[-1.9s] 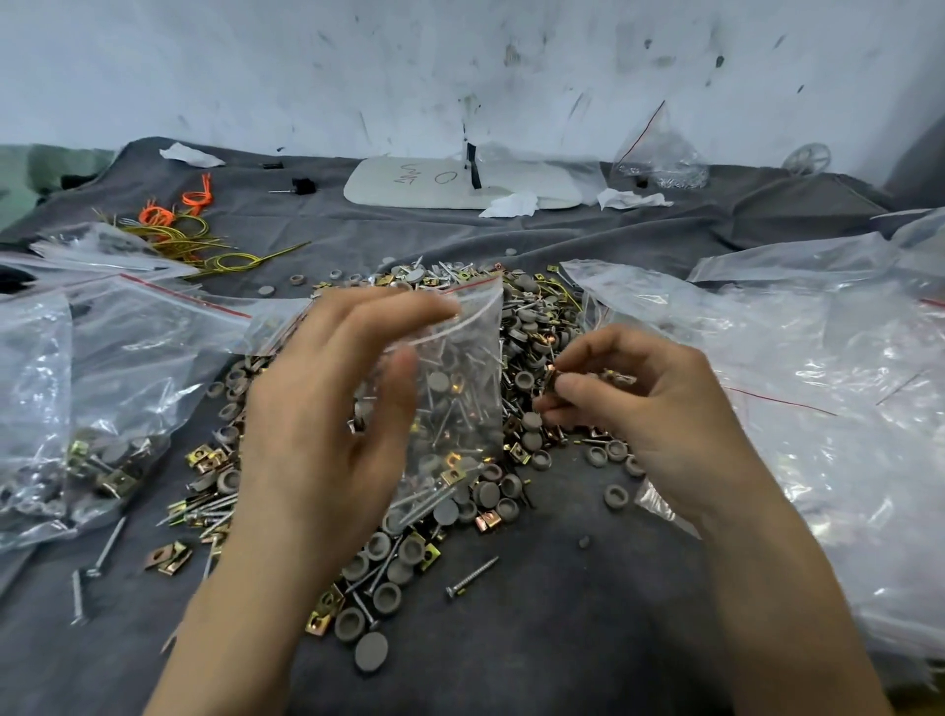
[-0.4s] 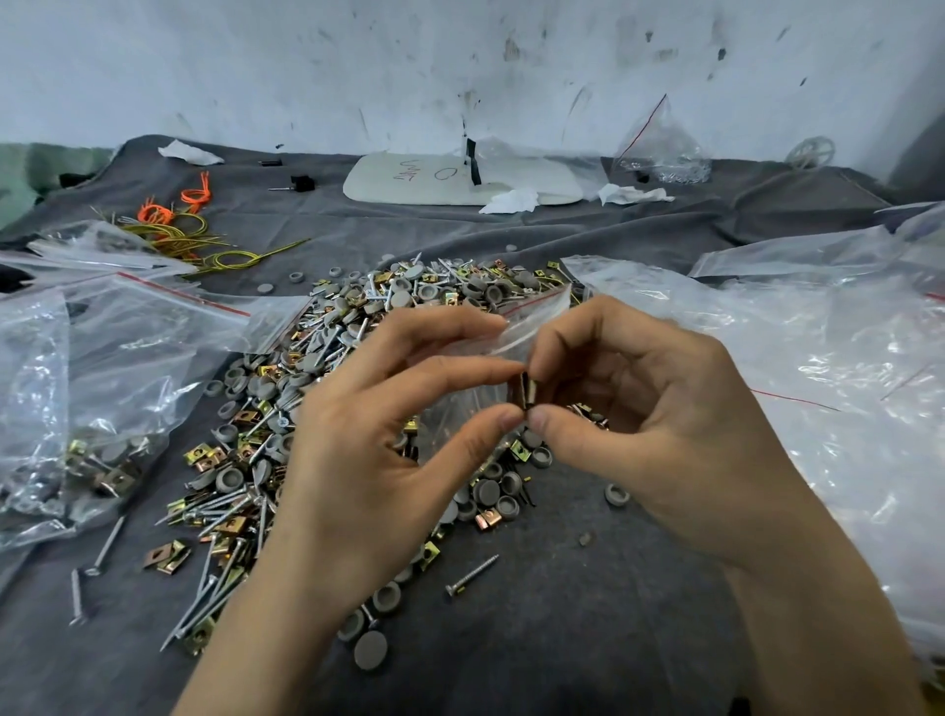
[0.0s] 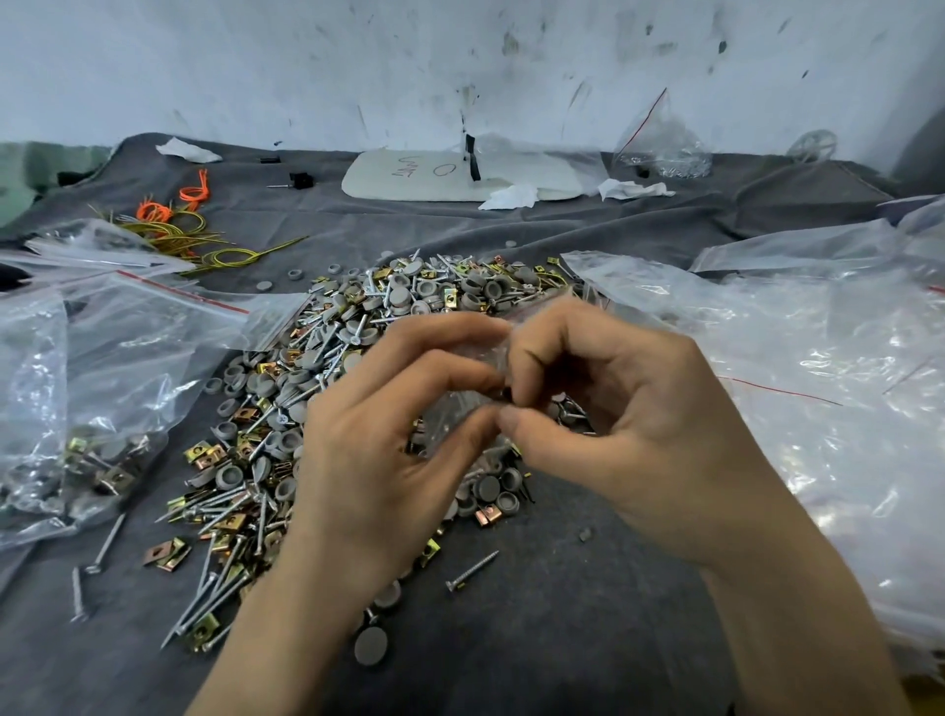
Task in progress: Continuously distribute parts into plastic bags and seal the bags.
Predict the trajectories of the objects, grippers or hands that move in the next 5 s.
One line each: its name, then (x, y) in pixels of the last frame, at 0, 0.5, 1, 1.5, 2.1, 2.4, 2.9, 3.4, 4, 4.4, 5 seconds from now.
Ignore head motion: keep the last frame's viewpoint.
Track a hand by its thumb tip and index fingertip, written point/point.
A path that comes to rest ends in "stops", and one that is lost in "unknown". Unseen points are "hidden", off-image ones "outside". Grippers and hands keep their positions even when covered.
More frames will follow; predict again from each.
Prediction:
small clear zip bag with red stripe: (470, 391) (480, 382) (477, 385) (461, 384) (477, 395) (476, 397) (471, 403) (479, 411) (471, 405) (477, 414) (479, 420)
brass clip nut: (506, 396) (508, 398) (506, 399) (496, 378) (510, 420) (511, 409) (499, 410) (498, 405) (486, 414) (494, 419) (516, 442)
left hand: (505, 385)/(493, 385) (505, 389)/(483, 396) (509, 402)/(488, 387) (487, 384)/(490, 354) (500, 419)/(490, 403) (504, 409)/(492, 393) (504, 415)/(488, 401) (489, 419)/(484, 393) (490, 421)/(478, 402) (508, 429)/(485, 407) (509, 447)/(504, 428)
right hand: (484, 422)/(509, 405) (505, 406)/(509, 389) (497, 408)/(487, 393) (483, 401)/(490, 350) (508, 429)/(497, 411) (505, 443)/(498, 405) (484, 440)/(479, 404) (495, 424)/(480, 394) (475, 429)/(473, 396) (487, 434)/(474, 407) (507, 464)/(513, 420)

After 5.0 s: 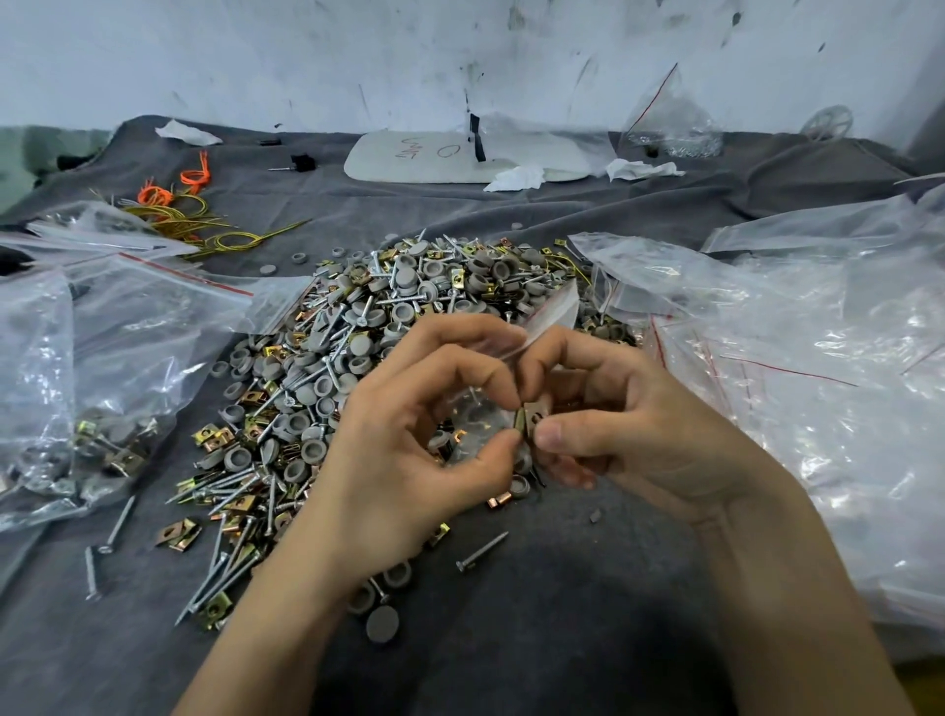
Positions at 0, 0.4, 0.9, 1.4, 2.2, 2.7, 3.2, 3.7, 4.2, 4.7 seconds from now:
small clear zip bag with red stripe: (490, 399) (487, 422) (490, 434) (494, 436) (497, 432) (489, 427) (499, 441) (505, 454) (504, 460) (475, 393)
brass clip nut: (529, 421) (519, 403) (498, 423) (497, 423) (488, 401) (500, 408) (518, 402) (501, 396) (502, 402) hidden
left hand: (521, 426)/(516, 407) (500, 405)/(514, 399) (497, 394)/(491, 439) (493, 394)/(493, 426) (474, 383)/(494, 428) (502, 377)/(517, 421) (516, 383)/(520, 429) (504, 397)/(505, 417) (496, 405)/(484, 442) (436, 342)/(467, 349)
right hand: (520, 443)/(525, 398) (500, 441)/(525, 385) (479, 459)/(497, 409) (448, 450)/(498, 415) (448, 432)/(482, 393) (462, 435)/(480, 401) (488, 430)/(507, 399) (500, 415)/(487, 396) (499, 416)/(479, 399) (553, 367)/(538, 361)

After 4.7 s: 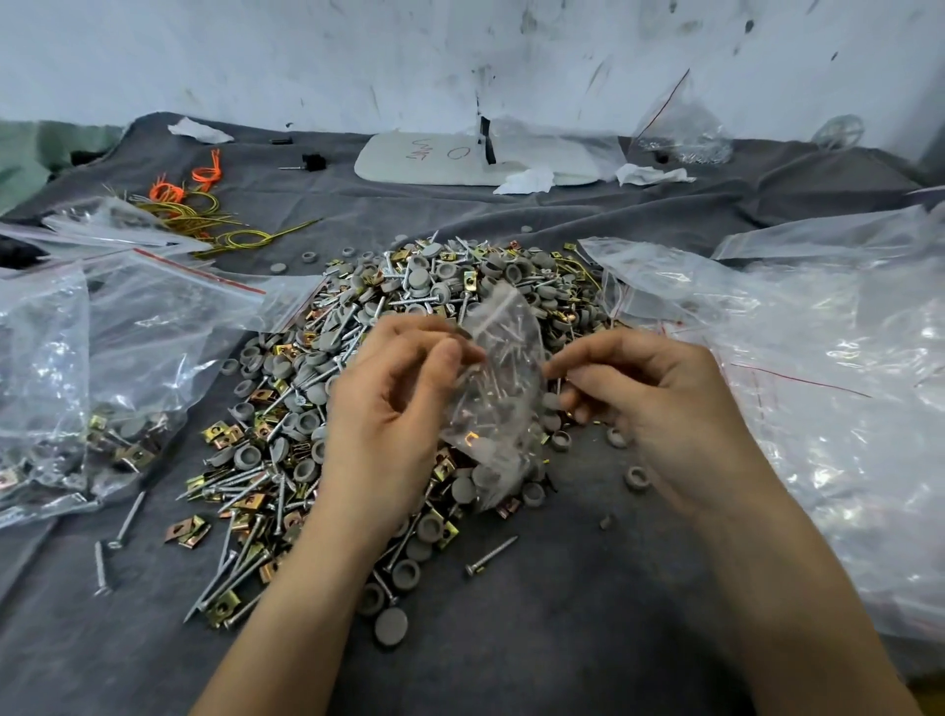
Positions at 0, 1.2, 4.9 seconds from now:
small clear zip bag with red stripe: (490, 396) (469, 372) hidden
left hand: (452, 344)/(482, 352) (486, 320)/(504, 325) unknown
right hand: (567, 372)/(553, 365) (502, 353)/(508, 306) (468, 436)/(467, 429)

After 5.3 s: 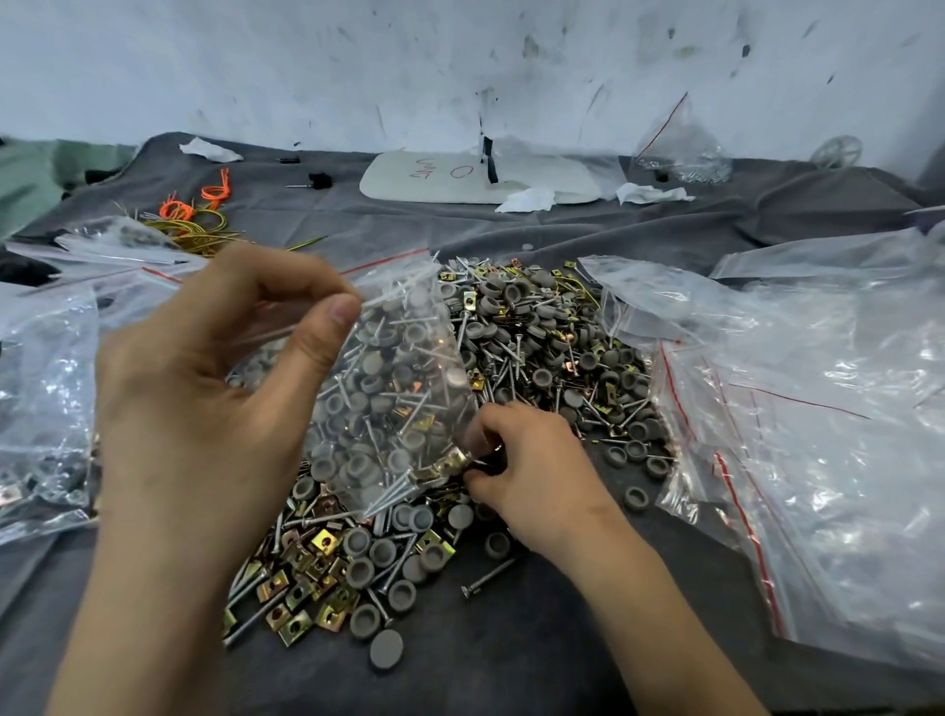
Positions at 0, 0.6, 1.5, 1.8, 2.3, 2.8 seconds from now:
small clear zip bag with red stripe: hidden (398, 391) (441, 385) (419, 387) (418, 394) (432, 398)
right hand: (463, 468)/(460, 454) (519, 392)/(521, 369) (538, 434)/(533, 429) (532, 447)/(527, 427) (553, 452)/(540, 429) (532, 442)/(529, 421)

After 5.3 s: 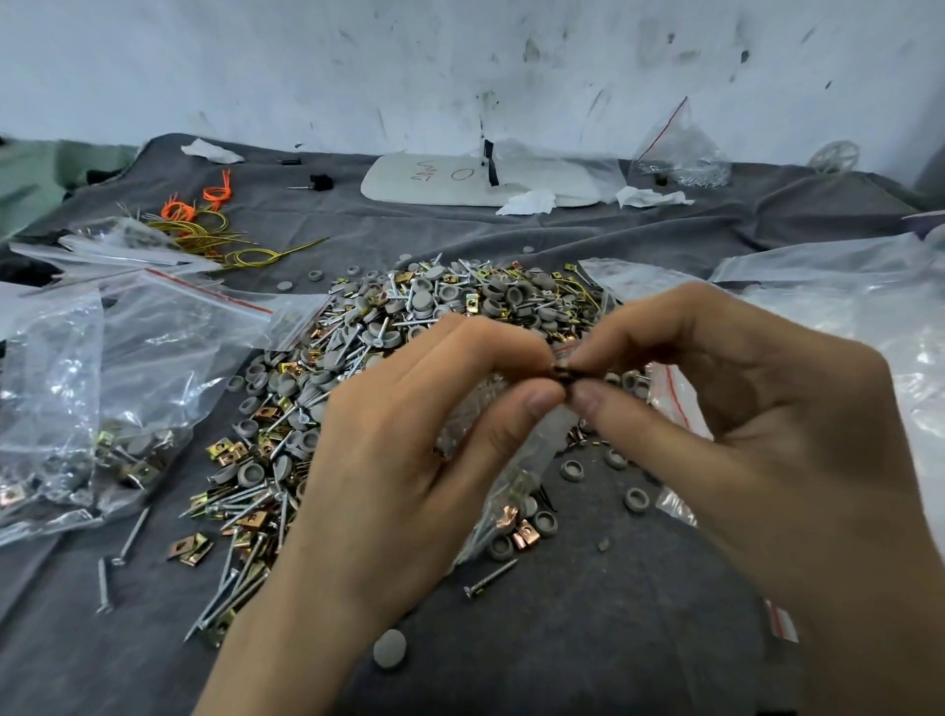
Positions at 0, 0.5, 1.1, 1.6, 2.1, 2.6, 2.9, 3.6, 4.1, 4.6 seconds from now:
small clear zip bag with red stripe: (509, 458) (536, 474) (477, 428) (527, 422) (577, 445) (525, 429) (564, 446) (543, 439) (567, 446) (524, 426)
gray plastic cap: (573, 469) (572, 469) (571, 468) (627, 344) hidden hidden hidden hidden hidden hidden
gray plastic cap: (636, 500) (636, 500) (636, 500) (636, 500) (636, 500) (644, 403) (648, 348) hidden hidden hidden
gray plastic cap: (616, 458) (616, 458) (616, 458) (616, 458) hidden hidden hidden (612, 457) (664, 318) hidden
left hand: (559, 373)/(556, 352) (552, 409)/(577, 408) (474, 380)/(474, 353) (522, 401)/(524, 401) (556, 415)/(561, 420) (513, 394)/(521, 402) (554, 420)/(554, 428) (536, 407)/(542, 412) (564, 419)/(564, 428) (517, 397)/(522, 401)
right hand: (544, 384)/(554, 358) (567, 380)/(552, 353) (557, 470)/(566, 456) (605, 355)/(633, 331) (680, 293)/(685, 273) (589, 493)/(602, 476) (629, 358)/(641, 319) (598, 460)/(605, 445) (638, 336)/(677, 306) (615, 459)/(608, 438)

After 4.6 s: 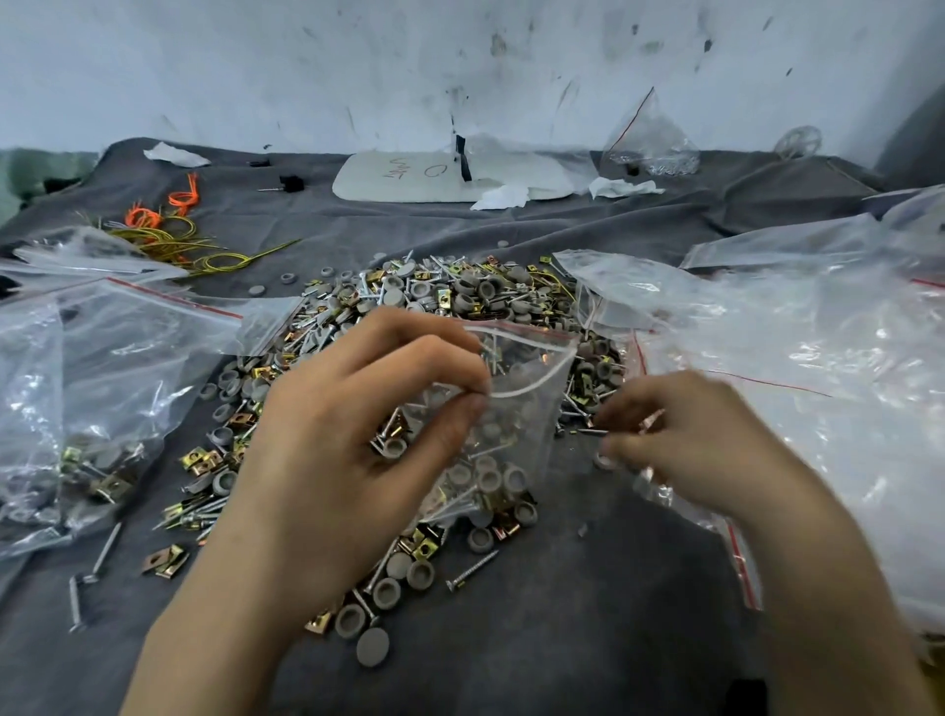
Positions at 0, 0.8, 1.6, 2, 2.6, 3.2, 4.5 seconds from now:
small clear zip bag with red stripe: (490, 418) (493, 422) (523, 435) (446, 382) (517, 441) (413, 379) (509, 443)
gray plastic cap: (604, 461) (590, 440) hidden hidden hidden hidden hidden
gray plastic cap: hidden hidden hidden (530, 415) (517, 356) hidden hidden
left hand: (482, 389)/(488, 393) (481, 388)/(487, 399) (510, 410)/(515, 414) (422, 346)/(432, 339) (502, 400)/(510, 404) (378, 339)/(390, 337) (484, 372)/(505, 362)
right hand: (590, 447)/(583, 426) (580, 440)/(585, 430) (595, 310)/(607, 288) (523, 411)/(518, 393) (518, 339)/(522, 307) (518, 427)/(525, 419) (568, 394)/(563, 357)

